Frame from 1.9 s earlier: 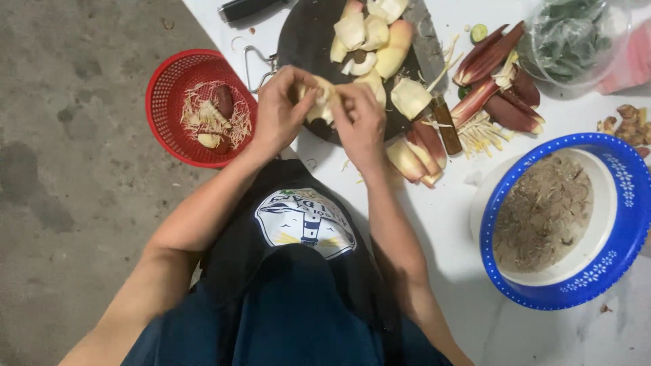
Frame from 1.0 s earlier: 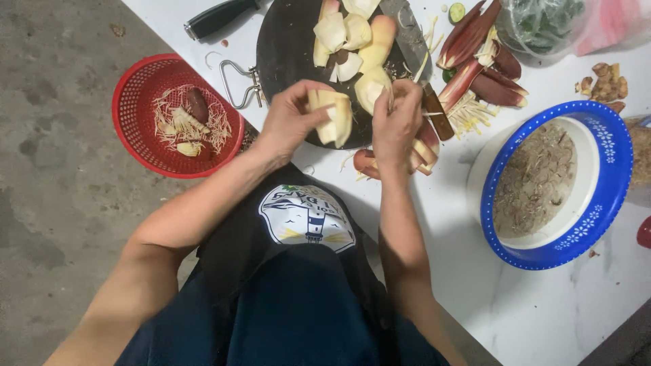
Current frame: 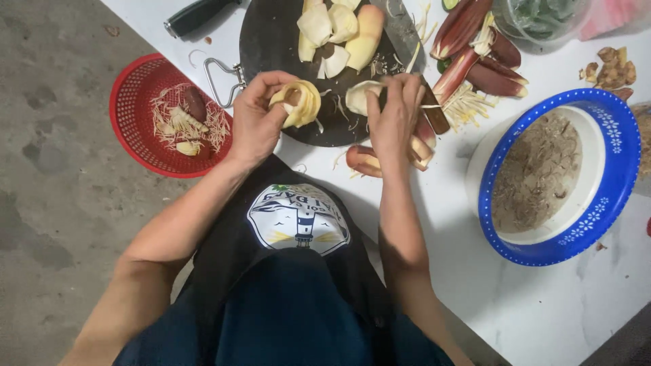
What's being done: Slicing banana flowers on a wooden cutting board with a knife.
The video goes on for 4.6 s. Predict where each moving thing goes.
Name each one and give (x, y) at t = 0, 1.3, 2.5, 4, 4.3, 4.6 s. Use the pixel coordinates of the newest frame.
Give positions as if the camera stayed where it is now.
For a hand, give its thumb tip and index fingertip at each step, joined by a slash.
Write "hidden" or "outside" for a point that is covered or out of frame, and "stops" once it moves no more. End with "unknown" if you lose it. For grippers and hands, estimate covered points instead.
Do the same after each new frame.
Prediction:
rolled bundle of pale banana flower petals: (297, 104) (292, 104) (290, 104) (294, 118) (244, 84) (222, 57)
pale banana petal piece: (333, 63) (330, 84) hidden hidden hidden hidden
pale banana petal piece: (343, 23) (343, 23) (341, 49) (319, 89) hidden hidden
left hand: (291, 100)/(294, 81) (280, 109)/(293, 79) (282, 102)/(294, 79) (295, 113)/(300, 92) (232, 86)/(234, 65) (217, 67)/(210, 39)
right hand: (370, 93)/(382, 80) (342, 77)/(341, 65) (361, 30)/(362, 22) (319, 90)/(316, 84) (303, 104)/(299, 95) (332, 35)/(340, 18)

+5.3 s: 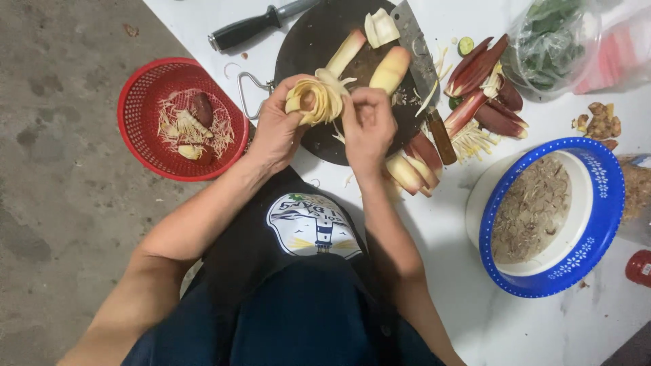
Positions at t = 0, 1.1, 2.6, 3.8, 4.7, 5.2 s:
cleaver with wooden handle: (422, 77) (422, 77) (422, 77) (422, 77) (440, 83) (421, 123)
rolled bundle of pale banana flower petals: (313, 101) (308, 120) (327, 108) (277, 102) (256, 106) (252, 96)
broad pink-tipped banana petal: (391, 69) (391, 69) (360, 95) hidden hidden hidden
narrow pink-tipped banana petal: (344, 55) (344, 55) (344, 55) (325, 98) hidden hidden
pale banana petal piece: (381, 28) (319, 97) hidden hidden hidden hidden
left hand: (314, 103)/(313, 83) (309, 124)/(310, 98) (324, 112)/(332, 98) (281, 111)/(269, 77) (253, 115)/(251, 84) (267, 101)/(250, 74)
right hand: (345, 99)/(355, 97) (329, 98)/(329, 89) (376, 124)/(377, 111) (334, 108)/(332, 98) (401, 116)/(410, 93) (395, 152)/(408, 139)

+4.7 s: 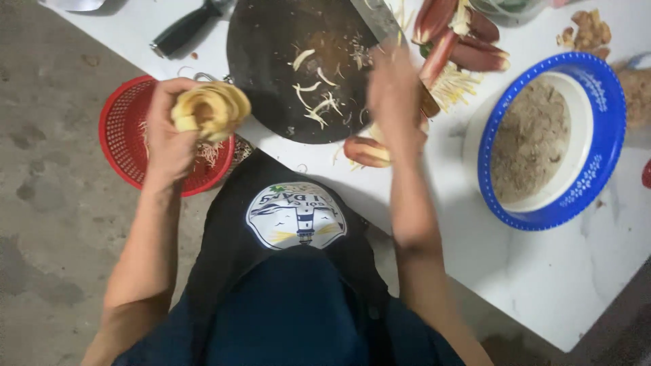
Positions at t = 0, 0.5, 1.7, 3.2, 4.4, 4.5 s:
cleaver with wooden handle: (387, 30) (380, 79) (394, 101) (367, 94) (327, 93) (324, 91)
rolled bundle of pale banana flower petals: (211, 110) (197, 100) (293, 102) (294, 95) (292, 92) (290, 90)
left hand: (211, 119)/(198, 89) (212, 102)/(188, 79) (290, 111)/(297, 76) (283, 120)/(295, 82) (291, 103)/(294, 84) (289, 95)/(288, 76)
right hand: (368, 80)/(369, 52) (373, 119)/(383, 102) (381, 141)/(396, 120) (351, 142)/(353, 124) (333, 135)/(342, 138) (332, 135)/(340, 137)

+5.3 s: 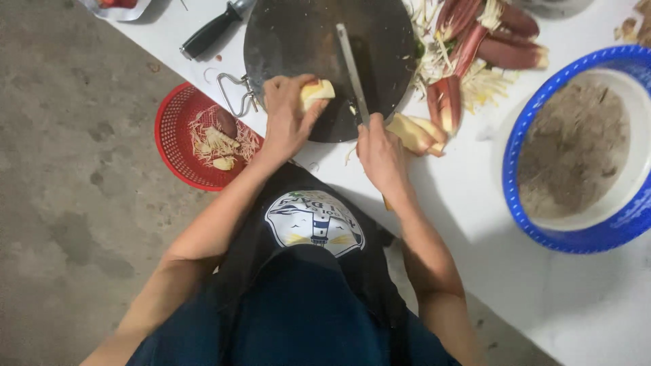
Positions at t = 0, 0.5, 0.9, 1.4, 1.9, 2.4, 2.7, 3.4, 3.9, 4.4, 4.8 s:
cleaver with wooden handle: (354, 81) (345, 81) (344, 83) (347, 91) (350, 115) (325, 84) (337, 101) (325, 82) (325, 83) (325, 84) (332, 99)
left hand: (324, 103)/(309, 75) (315, 98)/(308, 74) (331, 106)/(327, 89) (339, 111)/(335, 92) (331, 112)/(334, 85) (331, 111)/(333, 86) (328, 109)/(332, 84) (330, 110)/(329, 86) stops
right hand: (360, 127)/(369, 128) (364, 124)/(374, 125) (366, 126)/(375, 129) (372, 137)/(381, 133) (390, 161)/(394, 153) (367, 129)/(369, 128) (376, 144)/(379, 140) (361, 125)/(363, 123) (362, 127)/(363, 124) (363, 125)/(365, 123) (371, 140)/(373, 135)

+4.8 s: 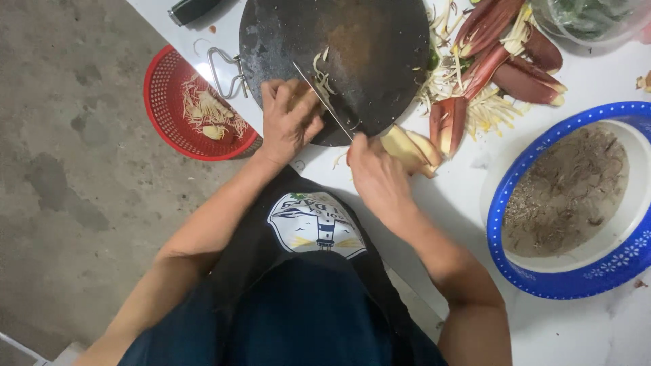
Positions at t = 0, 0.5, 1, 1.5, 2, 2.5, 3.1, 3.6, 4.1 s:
left hand: (323, 116)/(318, 93) (321, 115)/(316, 93) (318, 113)/(314, 92) (319, 114)/(313, 93) (318, 114)/(313, 93) (317, 114)/(313, 93) (316, 113)/(312, 92) (316, 111)/(305, 92) (319, 114)/(313, 94)

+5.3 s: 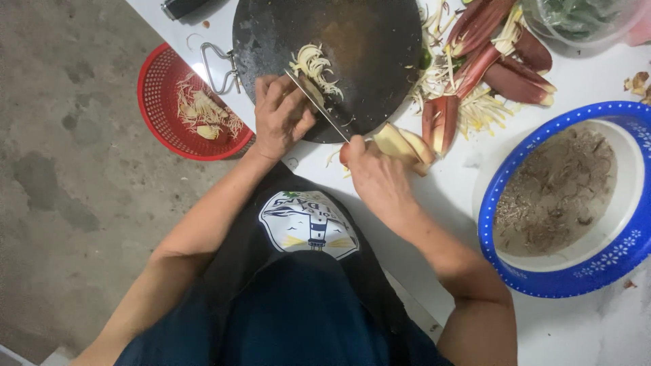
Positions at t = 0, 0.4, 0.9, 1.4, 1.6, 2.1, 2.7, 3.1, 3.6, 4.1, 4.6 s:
cleaver with wooden handle: (318, 108) (301, 83) (312, 77) (321, 112) (306, 83) (312, 97) (315, 90) (329, 68) (326, 72) (320, 88) (314, 81)
rolled bundle of pale banana flower petals: (295, 104) (296, 104) (304, 100) (294, 106) (299, 103) (297, 104) (297, 98) (308, 89) (306, 83) (298, 88) (296, 87)
left hand: (316, 109)/(309, 88) (315, 107)/(304, 87) (310, 108)/(306, 90) (307, 110)/(305, 88) (309, 111)/(304, 91) (310, 110)/(304, 87) (305, 103)/(298, 85) (315, 103)/(310, 85) (308, 88)/(303, 70) stops
right hand: (357, 154)/(361, 153) (348, 132)/(346, 129) (346, 130)/(352, 121) (358, 161)/(365, 158) (341, 129)/(345, 127) (351, 144)/(352, 144) (345, 138)/(352, 131) (355, 122)/(365, 116) (348, 132)/(359, 123) (348, 146)/(356, 140) (350, 140)/(353, 132)

